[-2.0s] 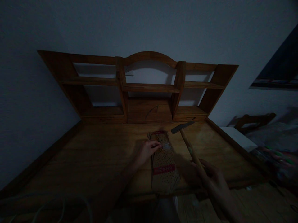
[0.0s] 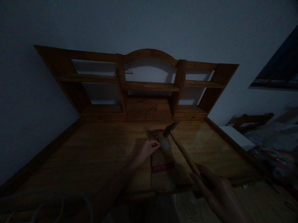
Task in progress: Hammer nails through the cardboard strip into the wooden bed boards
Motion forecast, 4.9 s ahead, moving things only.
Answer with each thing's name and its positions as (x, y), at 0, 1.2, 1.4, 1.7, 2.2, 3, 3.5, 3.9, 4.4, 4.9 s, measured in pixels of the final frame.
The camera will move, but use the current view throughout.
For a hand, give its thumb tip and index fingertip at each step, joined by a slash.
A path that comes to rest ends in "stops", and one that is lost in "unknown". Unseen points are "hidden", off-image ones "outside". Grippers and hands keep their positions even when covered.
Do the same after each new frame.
wooden-handled hammer: (186, 155) (190, 155) (190, 155) (191, 154) (186, 155) (180, 159) (179, 158) (180, 157) (191, 156) (184, 159)
right hand: (193, 175)/(190, 169) (198, 173)/(195, 166) (198, 174)/(194, 166) (198, 174)/(196, 167) (195, 175)/(191, 169) (187, 176)/(183, 174) (187, 176)/(183, 171) (187, 176)/(185, 170) (199, 176)/(197, 169) (192, 179)/(189, 172)

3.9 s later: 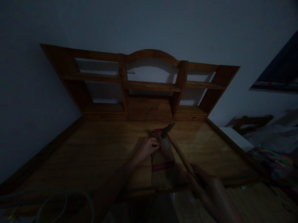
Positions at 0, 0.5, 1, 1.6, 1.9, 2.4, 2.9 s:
wooden-handled hammer: (181, 155) (191, 155) (185, 158) (182, 160) (186, 151) (188, 153) (191, 152)
left hand: (160, 146)/(160, 149) (161, 144)/(161, 144) (162, 147)/(162, 149) (161, 148)/(160, 150) (159, 143)/(159, 144) (156, 142)/(164, 137) (156, 143)/(164, 139)
right hand: (188, 174)/(185, 168) (199, 174)/(196, 168) (192, 177)/(189, 171) (189, 178)/(185, 172) (191, 167)/(189, 164) (193, 164)/(188, 162) (194, 165)/(191, 162)

